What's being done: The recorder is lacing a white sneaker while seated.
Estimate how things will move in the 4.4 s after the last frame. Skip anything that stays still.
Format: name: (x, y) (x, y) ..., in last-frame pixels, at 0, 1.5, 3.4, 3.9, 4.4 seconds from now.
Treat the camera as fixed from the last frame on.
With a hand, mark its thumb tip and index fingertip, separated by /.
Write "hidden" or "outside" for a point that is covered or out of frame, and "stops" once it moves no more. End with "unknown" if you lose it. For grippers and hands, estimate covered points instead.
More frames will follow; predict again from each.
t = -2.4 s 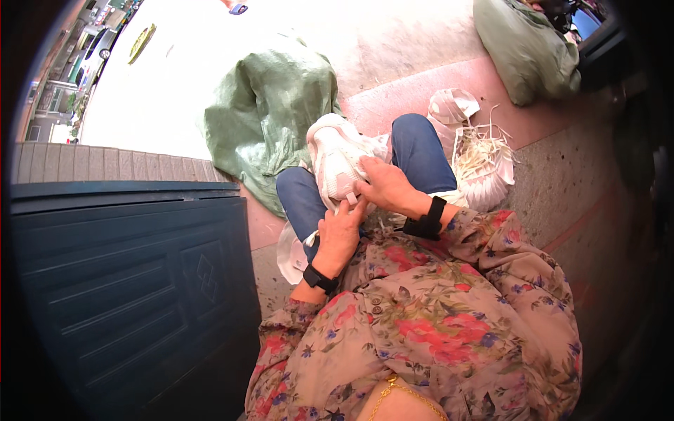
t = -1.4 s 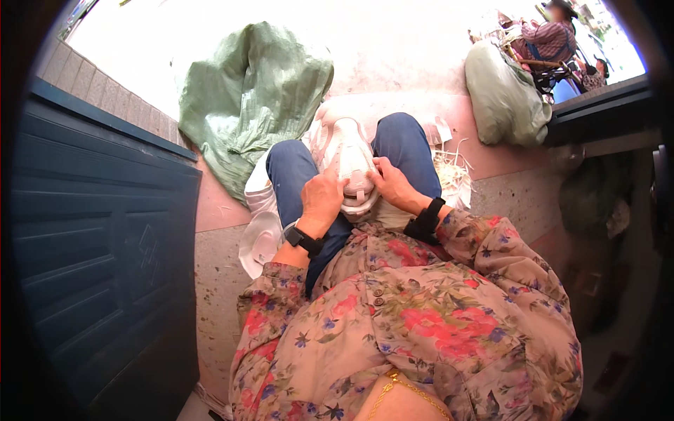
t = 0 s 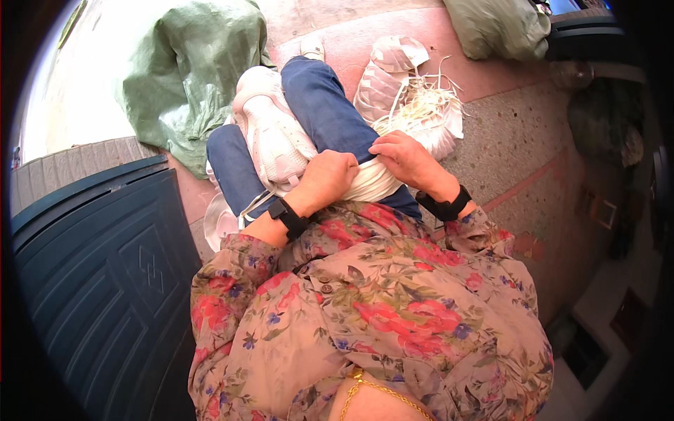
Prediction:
flat white shoelace: (365, 162) (277, 124) (271, 125) (267, 128) (281, 119)
left hand: (357, 168)/(351, 167) (273, 129)/(266, 129) (91, 296)/(91, 297) (152, 177)/(148, 167) (279, 121)/(280, 120)
right hand: (382, 156)/(375, 150) (287, 121)/(291, 121) (481, 57)/(472, 55) (421, 48)/(411, 50) (302, 122)/(302, 122)

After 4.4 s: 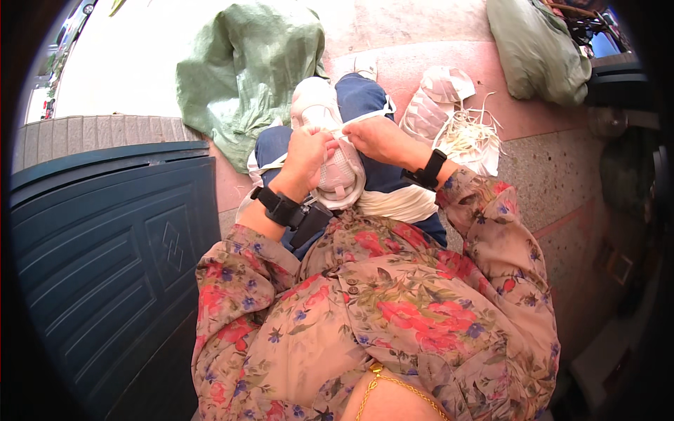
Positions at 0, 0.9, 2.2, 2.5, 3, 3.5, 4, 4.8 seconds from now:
flat white shoelace: (333, 132) (329, 130) (322, 138) (312, 144) (314, 130) (318, 136) stops
left hand: (331, 133)/(332, 132) (326, 133)/(327, 132) (300, 167)/(299, 166) (300, 162)/(305, 156) (305, 139)/(301, 141) (314, 140)/(306, 142) (312, 147)/(317, 143) (400, 183)/(402, 181)
right hand: (352, 138)/(352, 137) (341, 132)/(342, 131) (323, 201)/(318, 193) (320, 148)/(325, 137) (319, 131)/(329, 125) (331, 129)/(335, 145) (322, 149)/(326, 148) (368, 132)/(366, 141)

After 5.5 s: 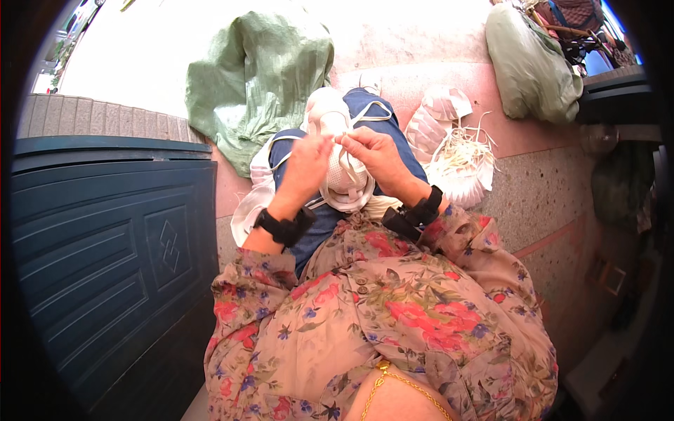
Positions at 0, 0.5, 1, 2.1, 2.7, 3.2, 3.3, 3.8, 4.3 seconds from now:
flat white shoelace: (337, 138) (354, 105) (393, 88) (335, 141) (352, 151) (356, 131) (357, 127) (360, 109) (336, 106)
left hand: (328, 140)/(327, 139) (323, 133)/(322, 132) (339, 128)/(344, 121) (322, 139)/(319, 140) (329, 136)/(327, 141) (332, 127)/(325, 123) (338, 129)/(328, 131) (325, 145)/(321, 145) (327, 139)/(322, 137)
right hand: (342, 140)/(334, 140) outside unknown

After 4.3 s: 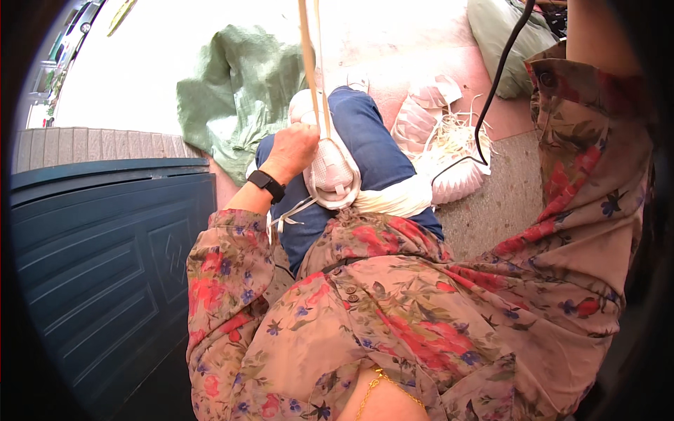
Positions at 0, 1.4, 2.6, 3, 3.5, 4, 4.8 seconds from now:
flat white shoelace: (318, 105) (329, 135) (319, 156) (318, 140) (327, 143) (320, 146) (332, 134)
left hand: (313, 139)/(308, 137) (106, 204)/(110, 205) (305, 166)/(304, 166) (303, 148)/(299, 152) (312, 163)/(311, 160) (311, 167)/(304, 161) (327, 140)/(319, 136)

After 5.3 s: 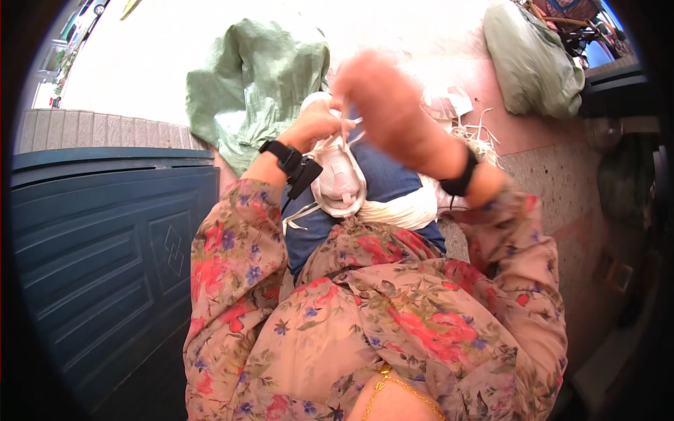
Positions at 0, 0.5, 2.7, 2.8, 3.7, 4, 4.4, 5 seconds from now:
flat white shoelace: (343, 129) (353, 157) (319, 158) (323, 156) stops
left hand: (347, 127)/(342, 114) (308, 141)/(309, 126) (131, 154)/(134, 160) (152, 149)/(157, 153) (305, 168)/(303, 169) (306, 164)/(303, 167) (308, 165)/(306, 167) (317, 172)/(311, 171)
right hand: (350, 98)/(350, 91) (457, 59)/(446, 54) (393, 143)/(387, 138) (384, 148)/(380, 145) (351, 158)/(354, 153) (353, 156)/(359, 151) (353, 158)/(362, 157) (354, 166)/(361, 159)

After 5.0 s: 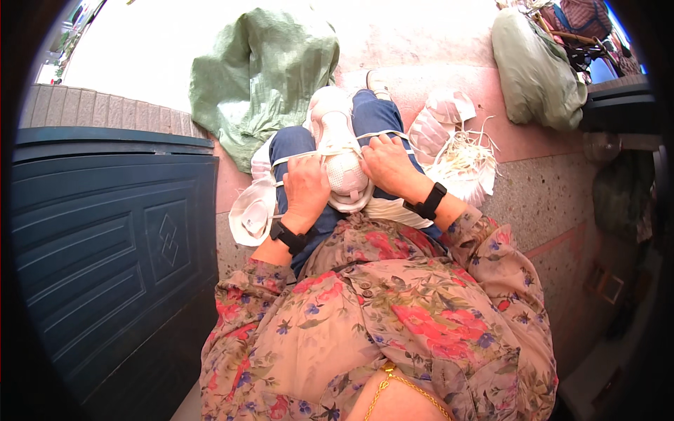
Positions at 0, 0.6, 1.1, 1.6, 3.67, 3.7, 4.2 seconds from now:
flat white shoelace: (339, 151) (351, 146) (352, 132) (398, 141) (395, 156) (396, 156) (398, 149)
left hand: (327, 166)/(320, 165) (339, 150)/(331, 147) (352, 129)/(348, 128) (341, 133)/(340, 130) (339, 160)/(341, 156) (340, 160)/(341, 156) (345, 162)/(343, 164)
right hand: (364, 163)/(370, 156) (362, 161)/(361, 156) (360, 159)/(360, 155) (606, 62)/(599, 60) (603, 169)/(597, 183) (603, 168)/(596, 182) (603, 138)/(599, 151)

